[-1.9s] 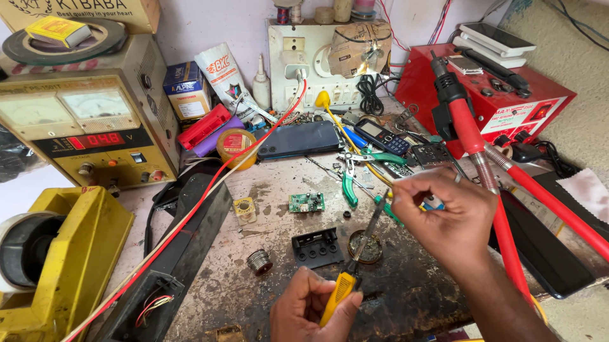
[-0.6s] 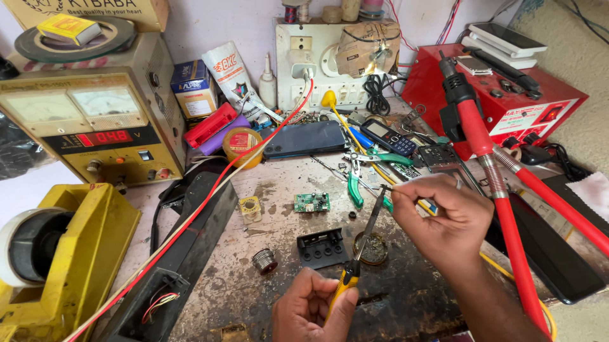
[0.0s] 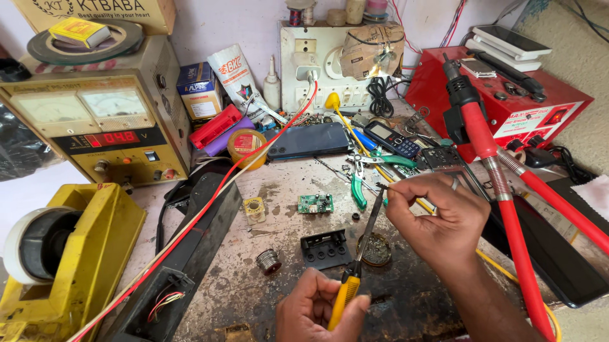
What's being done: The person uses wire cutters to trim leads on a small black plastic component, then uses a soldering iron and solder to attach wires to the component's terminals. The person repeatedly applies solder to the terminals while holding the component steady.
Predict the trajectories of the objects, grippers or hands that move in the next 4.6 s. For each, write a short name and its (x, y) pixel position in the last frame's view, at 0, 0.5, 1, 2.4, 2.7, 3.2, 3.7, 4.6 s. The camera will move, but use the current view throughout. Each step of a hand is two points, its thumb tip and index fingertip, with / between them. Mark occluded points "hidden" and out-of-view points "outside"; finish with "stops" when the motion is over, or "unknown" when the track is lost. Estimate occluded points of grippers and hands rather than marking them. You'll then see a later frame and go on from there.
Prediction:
yellow soldering iron: (350, 282) (352, 282) (350, 280) (351, 293) (352, 301) (348, 294) (346, 293) (355, 236)
thin metal pin: (383, 186) (390, 184) (388, 187) (406, 185) (415, 196) (402, 194) (401, 190) hidden
left hand: (356, 295)/(338, 291) (360, 291)/(340, 292) (358, 291)/(342, 288) (364, 302)/(336, 291) (362, 305)/(337, 297) (357, 301)/(333, 297) (357, 297)/(330, 294) (363, 248)/(367, 255)
right hand: (395, 190)/(401, 188) (400, 189)/(403, 186) (401, 192)/(404, 187) (423, 195)/(423, 180) (434, 207)/(436, 192) (420, 200)/(422, 189) (418, 196)/(419, 186) (392, 299)/(406, 282)

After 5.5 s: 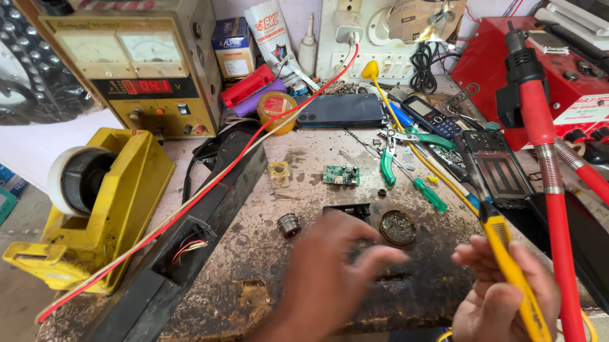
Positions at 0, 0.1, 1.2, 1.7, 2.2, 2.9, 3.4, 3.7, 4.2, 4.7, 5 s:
yellow soldering iron: (495, 226) (492, 220) (439, 189) (440, 190) (492, 211) (462, 269) (454, 262) stops
left hand: (394, 262)/(367, 243) (326, 235)/(296, 188) (376, 215)/(377, 213) (378, 211)/(377, 212) (340, 225)/(335, 215) (351, 222)/(346, 220) stops
right hand: (505, 301)/(514, 257) (506, 264)/(515, 244) (389, 249)/(426, 216) (389, 249)/(425, 216) (498, 233)/(510, 208) (487, 273)/(497, 276) (475, 266)/(492, 267) (474, 261)/(488, 261) (473, 262)/(487, 264) (474, 260)/(487, 261) (475, 262)/(491, 265)

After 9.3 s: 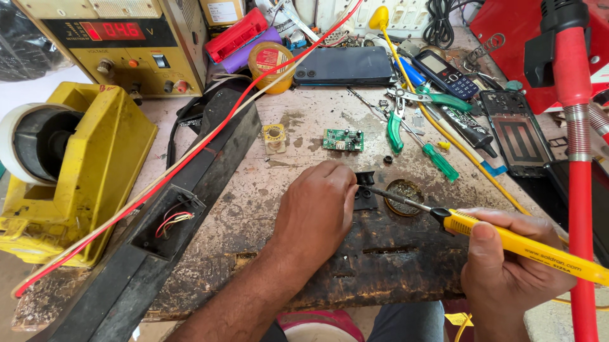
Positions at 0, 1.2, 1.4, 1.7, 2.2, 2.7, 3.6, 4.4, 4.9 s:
yellow soldering iron: (457, 222) (455, 222) (455, 222) (456, 223) (463, 225) (457, 223) (470, 227) (464, 222) (461, 225)
left hand: (354, 188)/(349, 184) (353, 190)/(348, 187) (353, 190)/(348, 187) (353, 190)/(348, 186) (353, 191)/(349, 187) (353, 191)/(349, 187) (355, 192)/(349, 188) (356, 189)/(351, 185) (343, 180)/(337, 177)
right hand: (484, 224)/(489, 227) (483, 223)/(490, 226) (481, 223)/(487, 225) (483, 223)/(487, 225) (489, 227)/(492, 226) (484, 221)/(489, 225) (498, 232)/(499, 233) (495, 221)/(493, 223) (488, 228)/(494, 234)

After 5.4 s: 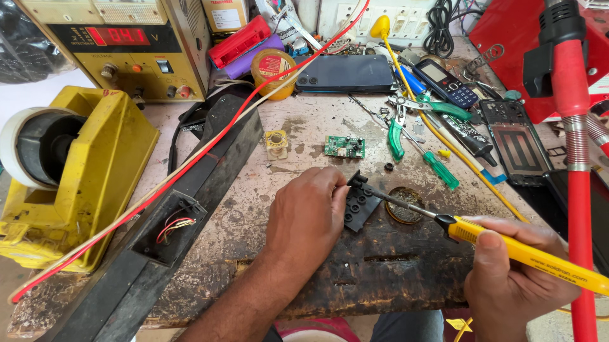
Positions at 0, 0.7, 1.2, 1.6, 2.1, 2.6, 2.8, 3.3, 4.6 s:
yellow soldering iron: (461, 229) (457, 227) (457, 227) (456, 227) (457, 226) (456, 226) (465, 228) (504, 211) (515, 66)
left hand: (345, 190)/(339, 187) (349, 194)/(345, 189) (350, 195)/(346, 189) (350, 196)/(346, 189) (350, 196)/(346, 190) (350, 196)/(346, 189) (350, 196)/(346, 191) (324, 168)/(318, 156) (374, 219)/(355, 167)
right hand: (486, 230)/(494, 236) (483, 230)/(495, 235) (482, 228)/(500, 236) (482, 230)/(499, 238) (483, 228)/(492, 237) (483, 232)/(501, 235) (494, 234)/(498, 238) (542, 216)/(524, 215) (503, 67)/(520, 58)

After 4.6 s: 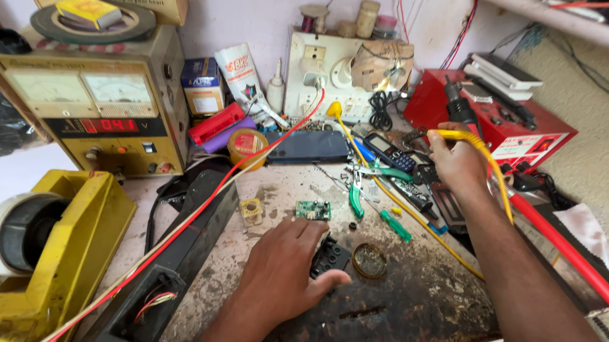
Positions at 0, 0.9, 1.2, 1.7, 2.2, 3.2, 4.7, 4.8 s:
black plastic panel with holes: (329, 256) (350, 241) (371, 249) (391, 268) (358, 258) (315, 259) (313, 265) (313, 265)
round flux tin: (369, 260) (369, 260) hidden hidden hidden (374, 242) stops
left hand: (344, 274)/(322, 226) (337, 226)/(345, 218) (367, 247)/(367, 227) (373, 264)/(371, 244) (287, 226)/(283, 219) (325, 289)/(317, 232) (253, 221)/(255, 194) (249, 217)/(257, 196)
right hand: (431, 136)/(442, 128) (389, 280)/(387, 218) (398, 259)/(397, 208) (415, 293)/(385, 217) (365, 280)/(370, 224) (370, 245)/(374, 224) (394, 227)/(394, 216) (390, 229)/(392, 218)

